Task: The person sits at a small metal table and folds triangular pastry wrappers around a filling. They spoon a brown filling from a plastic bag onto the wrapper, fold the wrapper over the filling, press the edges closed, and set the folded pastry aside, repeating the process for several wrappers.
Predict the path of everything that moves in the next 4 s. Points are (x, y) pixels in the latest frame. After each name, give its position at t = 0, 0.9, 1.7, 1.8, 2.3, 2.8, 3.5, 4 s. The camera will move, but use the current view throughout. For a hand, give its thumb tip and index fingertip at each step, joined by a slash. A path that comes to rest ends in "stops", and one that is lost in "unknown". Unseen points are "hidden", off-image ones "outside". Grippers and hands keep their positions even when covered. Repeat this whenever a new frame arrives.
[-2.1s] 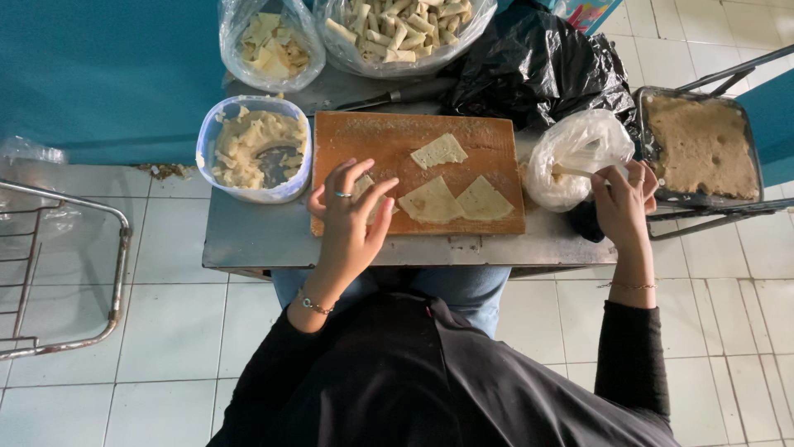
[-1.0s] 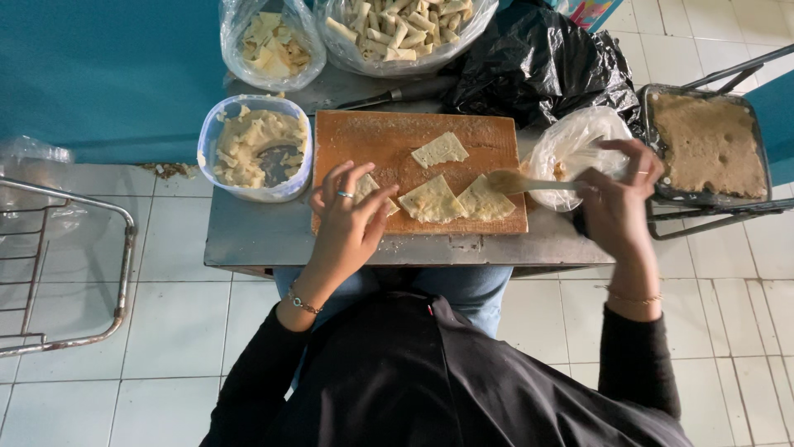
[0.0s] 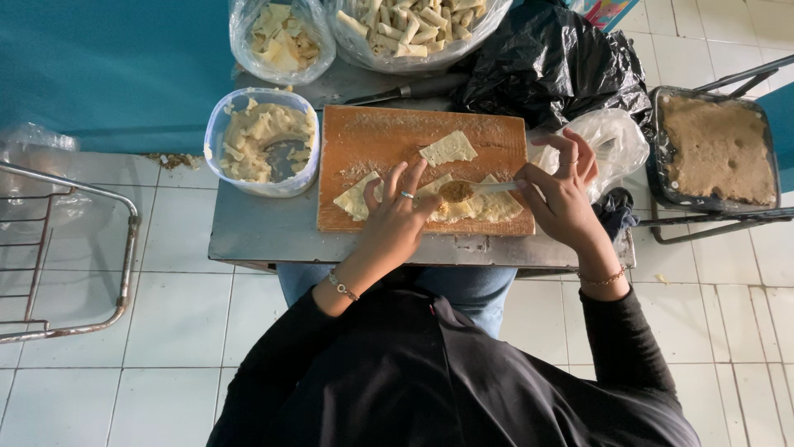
pale plastic spoon: (484, 187) (393, 187) (425, 171) (448, 159) (486, 134) (484, 133) (517, 155) (529, 186)
left hand: (418, 220)/(435, 204) (350, 209)/(380, 197) (357, 202)/(388, 187) (373, 196)/(405, 178) (427, 149)/(458, 139) (422, 156)/(445, 144) (464, 176)/(492, 163) (468, 210)/(491, 195)
right hand: (520, 185)/(522, 186) (430, 180)/(430, 179) (462, 165)/(467, 170) (487, 154)/(489, 159) (518, 128)/(520, 130) (515, 127)/(517, 127) (555, 153)/(560, 156) (564, 182)/(564, 181)

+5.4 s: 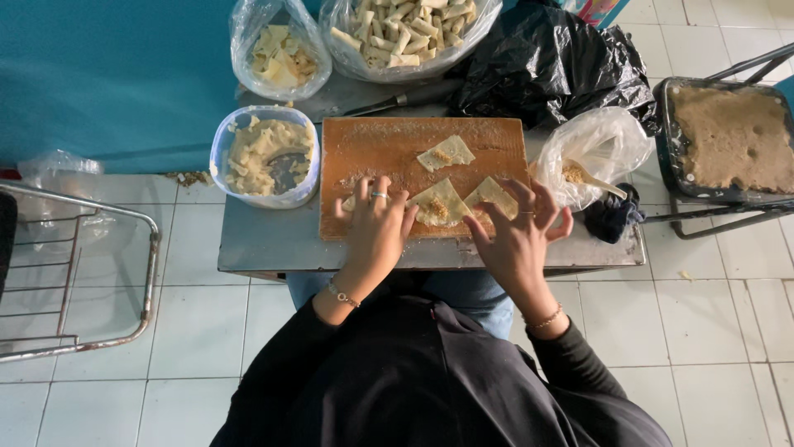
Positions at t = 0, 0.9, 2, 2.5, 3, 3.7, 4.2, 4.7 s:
square pastry wrapper: (438, 205) (442, 198) (440, 196) (441, 192) stops
left hand: (417, 205)/(407, 194) (433, 203)/(440, 183) (427, 206)/(428, 199) (434, 208)/(430, 199) (428, 216)/(418, 209) (432, 203)/(423, 195) (429, 199)/(424, 200) (439, 202)/(425, 196)
right hand: (467, 221)/(481, 213) (448, 214)/(460, 190) (442, 229)/(453, 199) (445, 216)/(447, 210) (444, 213)/(444, 204) (441, 210)/(447, 204) (445, 207)/(446, 204) (449, 207)/(448, 200)

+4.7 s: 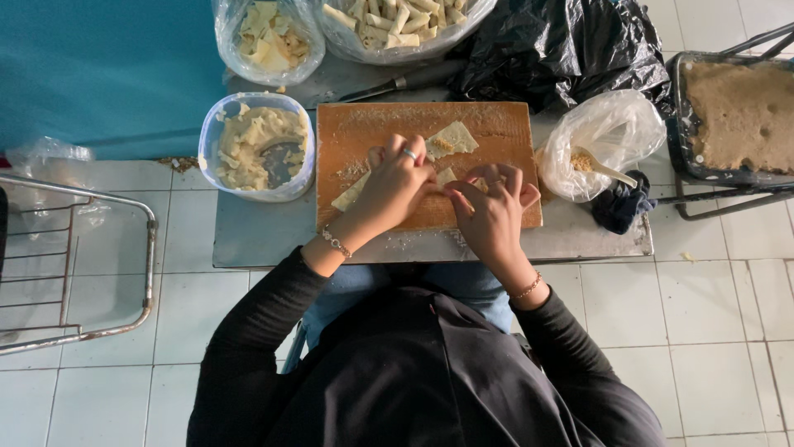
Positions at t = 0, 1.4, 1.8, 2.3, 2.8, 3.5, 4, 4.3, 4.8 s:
square pastry wrapper: (443, 181) (443, 182) (447, 175) (445, 169) (470, 161) hidden hidden hidden hidden
square pastry wrapper: (350, 195) (350, 195) (350, 195) (350, 195) (350, 195) (350, 195) (363, 204) stops
left hand: (440, 190)/(426, 183) (435, 181)/(439, 167) (431, 184)/(441, 153) (425, 194)/(427, 178) (347, 193)/(363, 165) (338, 203)/(333, 190) (350, 201)/(339, 202) (358, 200)/(354, 198) (363, 199)/(367, 179)
right hand: (450, 195)/(450, 188) (455, 195)/(448, 173) (462, 195)/(450, 166) (462, 189)/(450, 157) (455, 164)/(451, 154) (446, 96)/(442, 50) (393, 203)/(404, 189) (397, 204)/(405, 186) (396, 200)/(394, 178)

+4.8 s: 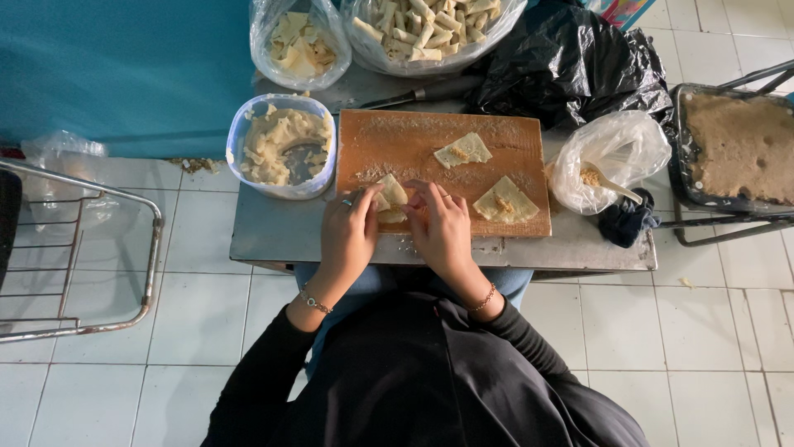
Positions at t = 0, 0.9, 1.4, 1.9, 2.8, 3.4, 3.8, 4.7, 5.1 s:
left hand: (375, 204)/(380, 184) (380, 229)/(387, 203) (374, 209)/(384, 201) (383, 199)/(377, 195) (374, 196)/(378, 192) (384, 199)/(385, 189) (388, 199)/(386, 184) stops
right hand: (406, 207)/(406, 184) (397, 220)/(399, 186) (387, 223)/(388, 181) (393, 206)/(394, 199) (392, 202)/(393, 198) (484, 207)/(483, 191) unknown

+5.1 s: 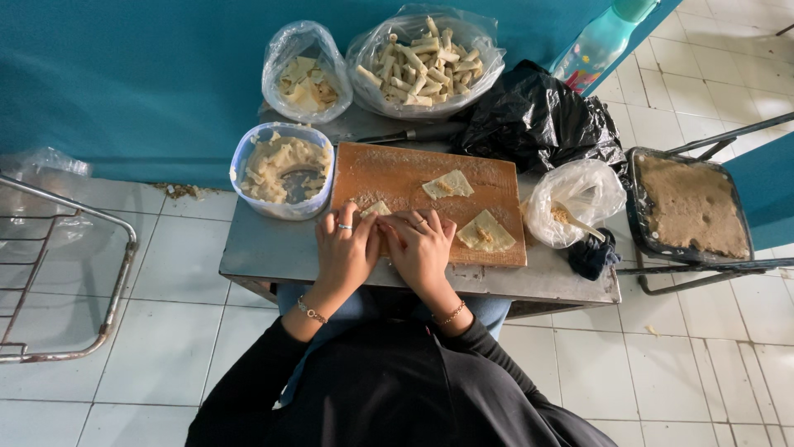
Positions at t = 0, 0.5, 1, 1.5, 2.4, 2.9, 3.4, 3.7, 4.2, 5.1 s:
square pastry wrapper: (376, 212) (376, 211) (377, 211) (376, 211) (375, 212) (375, 209) (377, 203) (377, 201) (382, 198) (426, 38)
left hand: (375, 231)/(374, 212) (377, 230)/(375, 212) (376, 230)/(375, 213) (376, 230)/(375, 212) (370, 234)/(375, 205) (369, 237)/(376, 203) (380, 224)/(379, 191) (382, 222)/(380, 189) (375, 219)/(375, 181) (373, 216)/(369, 185)
right hand: (386, 228)/(384, 220) (385, 228)/(385, 220) (385, 227)/(386, 219) (385, 227)/(386, 219) (390, 222)/(385, 211) (390, 222)/(385, 204) (390, 220)/(387, 201) (390, 218)/(388, 199) (392, 212)/(390, 193) (436, 115)/(455, 74)

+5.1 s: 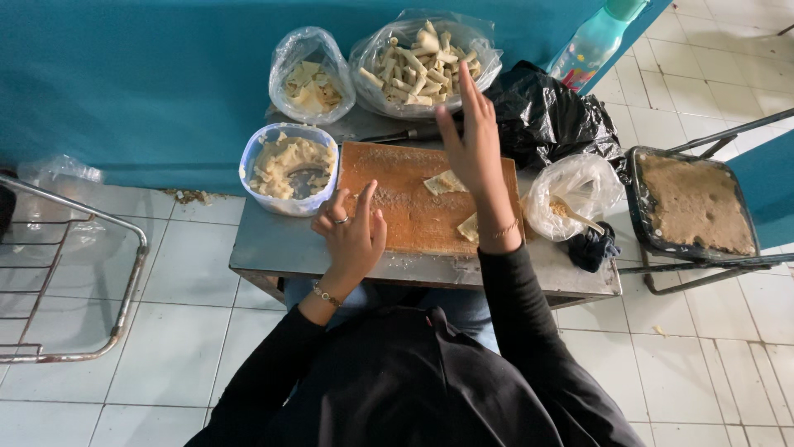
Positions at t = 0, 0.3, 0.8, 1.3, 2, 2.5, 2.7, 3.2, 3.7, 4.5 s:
square pastry wrapper: (470, 227) (470, 227) (470, 227) (470, 227) (470, 227) (470, 227) (470, 227) (487, 223) (495, 227) (486, 223)
left hand: (377, 215)/(373, 185) (378, 217)/(374, 189) (407, 243)/(411, 218) (411, 265)/(428, 243) (413, 272)/(427, 246) (412, 271)/(428, 246) (416, 261)/(430, 238) (467, 233)/(458, 222) (480, 231)/(489, 212) (481, 249)/(474, 239)
right hand: (436, 115)/(454, 74) (422, 195)/(424, 168) (412, 237)/(408, 224) (404, 256)/(405, 235) (407, 260)/(402, 246) (408, 259)/(402, 245) (423, 256)/(417, 238) (503, 237)/(512, 232) (496, 237)/(506, 221) (486, 243)/(494, 218)

